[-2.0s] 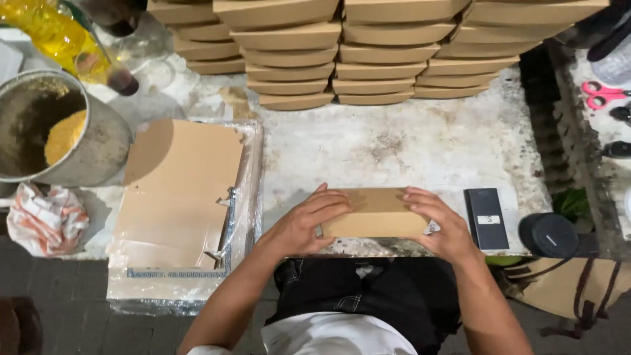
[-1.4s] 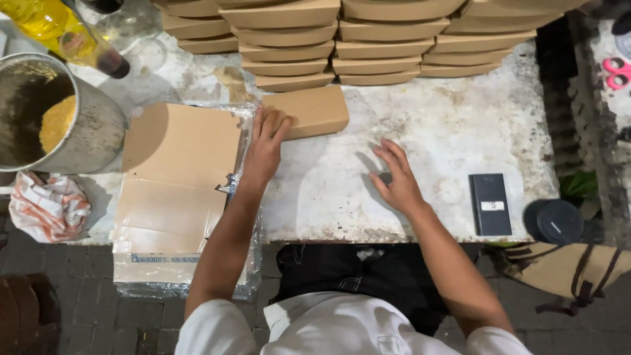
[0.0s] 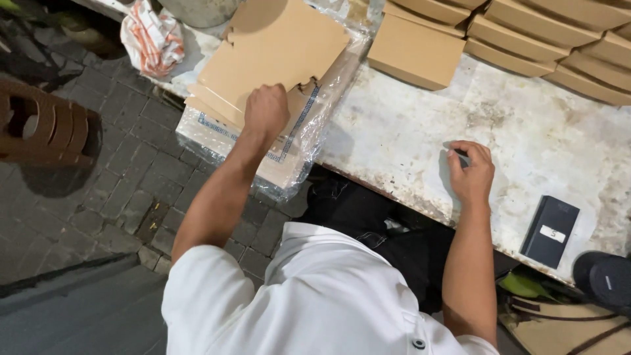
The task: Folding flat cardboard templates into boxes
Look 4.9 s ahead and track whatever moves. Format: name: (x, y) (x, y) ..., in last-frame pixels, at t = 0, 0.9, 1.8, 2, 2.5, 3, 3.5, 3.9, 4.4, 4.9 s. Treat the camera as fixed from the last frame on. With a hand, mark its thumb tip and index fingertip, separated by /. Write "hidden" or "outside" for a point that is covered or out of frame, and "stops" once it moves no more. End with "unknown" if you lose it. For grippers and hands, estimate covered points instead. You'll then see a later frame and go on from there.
brown cardboard box template: (271, 59) (498, 180) (509, 168) (507, 161) (506, 156) (505, 145) (490, 149) (485, 150) (491, 153) (492, 148)
left hand: (280, 108)/(281, 109) (448, 225)/(460, 211) (431, 199)/(439, 183) (422, 192)/(428, 182) (424, 188)/(443, 165) (443, 169)/(453, 149) (405, 184)/(402, 163) (405, 181)/(407, 160) (412, 183)/(413, 163) (416, 192)/(418, 185)
right hand: (451, 149)/(453, 148) (489, 234)/(502, 222) (488, 221)/(499, 220) (487, 226)/(490, 213) (463, 229)/(492, 201) (498, 235)/(517, 223) (488, 229)/(517, 223) (452, 221)/(489, 209) (446, 225)/(480, 213) (452, 220)/(477, 207)

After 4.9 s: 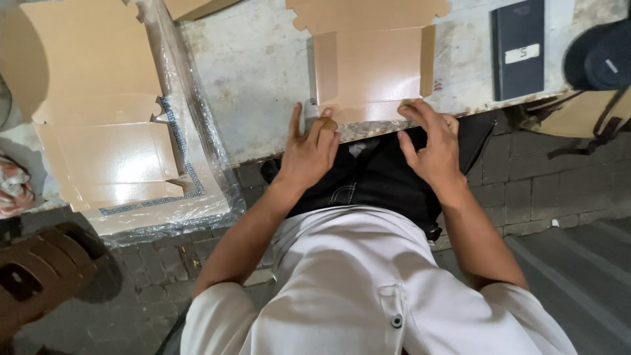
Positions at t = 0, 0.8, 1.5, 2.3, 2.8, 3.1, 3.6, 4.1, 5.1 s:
brown cardboard box template: (371, 41) (365, 44) (368, 35) (369, 28) (368, 32) (368, 33) (360, 64) (359, 50) (364, 49)
left hand: (340, 132)/(336, 126) (320, 128)/(310, 126) (339, 105)/(331, 105) (345, 112)/(361, 90) (286, 118)/(300, 103) (312, 122)/(304, 100) (339, 169)/(337, 137) (322, 151)/(322, 127) (315, 109)/(297, 90)
right hand: (397, 130)/(412, 102) (417, 120)/(424, 106) (404, 96)/(410, 96) (361, 128)/(364, 86) (429, 128)/(448, 93) (443, 115)/(490, 67) (396, 150)/(413, 108) (410, 144)/(416, 107) (437, 81)/(444, 75)

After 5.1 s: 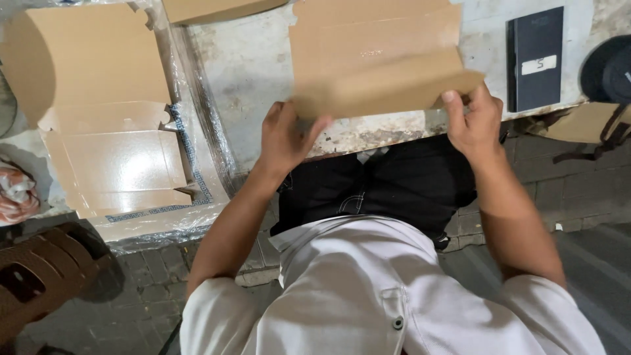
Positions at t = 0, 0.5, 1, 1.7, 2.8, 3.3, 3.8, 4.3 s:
brown cardboard box template: (377, 61) (375, 49) (377, 53) (384, 96) (383, 95) (384, 92) (374, 99) (397, 72)
left hand: (327, 122)/(309, 102) (370, 97)/(344, 54) (338, 109)/(285, 58) (303, 141)/(320, 152) (330, 127)/(341, 111) (331, 131)/(338, 109) (311, 161)/(322, 114) (337, 115)/(310, 77)
right hand: (450, 94)/(456, 87) (375, 92)/(403, 58) (430, 96)/(481, 53) (465, 120)/(450, 111) (425, 127)/(415, 115) (436, 134)/(432, 112) (434, 143)/(422, 114) (450, 96)/(471, 73)

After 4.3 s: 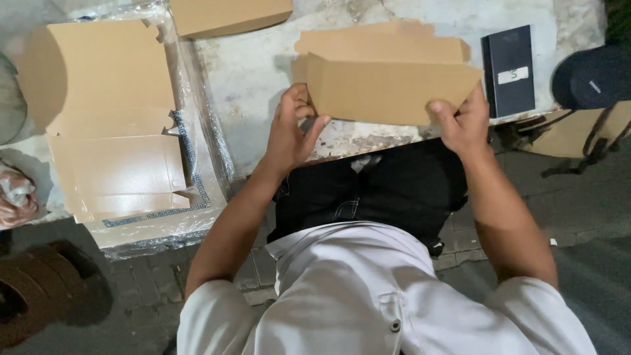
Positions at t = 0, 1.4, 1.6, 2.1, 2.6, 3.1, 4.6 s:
brown cardboard box template: (386, 79) (375, 45) (381, 37) (379, 47) (388, 50) (387, 39) (380, 91)
left hand: (333, 118)/(308, 83) (342, 95)/(312, 64) (362, 87)/(312, 50) (355, 98)/(297, 63) (333, 101)/(290, 76) (348, 84)/(308, 50) (346, 58)/(348, 51)
right hand: (436, 101)/(454, 80) (411, 76)/(457, 44) (370, 87)/(415, 47) (442, 80)/(485, 50) (435, 94)/(493, 59) (426, 106)/(467, 67) (420, 62)/(415, 50)

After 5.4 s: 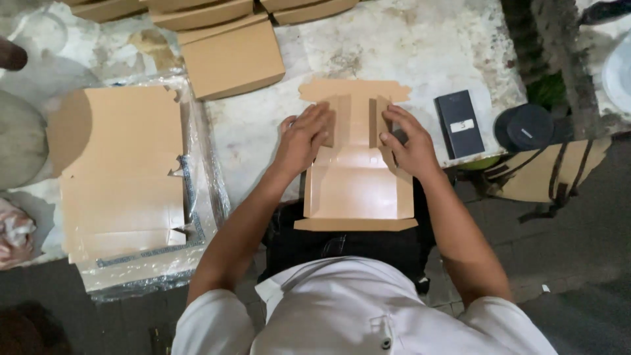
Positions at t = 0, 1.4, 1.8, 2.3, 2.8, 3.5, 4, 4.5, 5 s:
brown cardboard box template: (356, 156) (347, 157) (347, 156) (346, 157) (351, 173) (352, 173) (353, 169) (354, 168) (351, 176)
left hand: (326, 133)/(331, 114) (314, 113)/(289, 83) (314, 112)/(288, 83) (310, 102)/(286, 81) (319, 120)/(300, 107) (300, 127)/(304, 97) (304, 112)/(316, 107) (313, 123)/(318, 108) (327, 117)/(308, 88)
right hand: (381, 134)/(384, 112) (396, 119)/(387, 79) (391, 114)/(398, 79) (393, 116)/(379, 91) (386, 136)/(388, 118) (390, 136)/(380, 119) (390, 133)/(381, 117) (387, 133)/(380, 116) (374, 131)/(391, 89)

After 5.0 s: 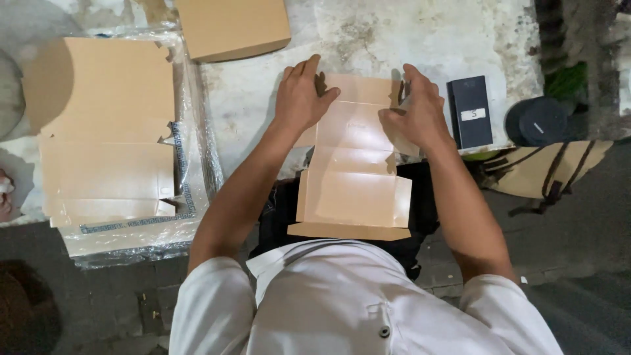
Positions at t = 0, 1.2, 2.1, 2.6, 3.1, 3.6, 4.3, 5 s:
brown cardboard box template: (355, 158) (359, 171) (337, 123) (358, 96) (353, 106) (357, 103) (365, 126) (362, 129)
left hand: (335, 92)/(318, 58) (339, 126)/(337, 122) (418, 172)/(396, 137) (343, 150)/(343, 149) (370, 177)/(365, 177) (353, 169)/(363, 162) (332, 150)/(333, 139) (311, 134)/(329, 141)
right hand: (384, 112)/(407, 67) (405, 138)/(384, 126) (387, 195)/(412, 168) (435, 175)/(441, 161) (387, 165)/(388, 167) (387, 172)/(403, 157) (353, 151)/(348, 150) (347, 146)/(341, 141)

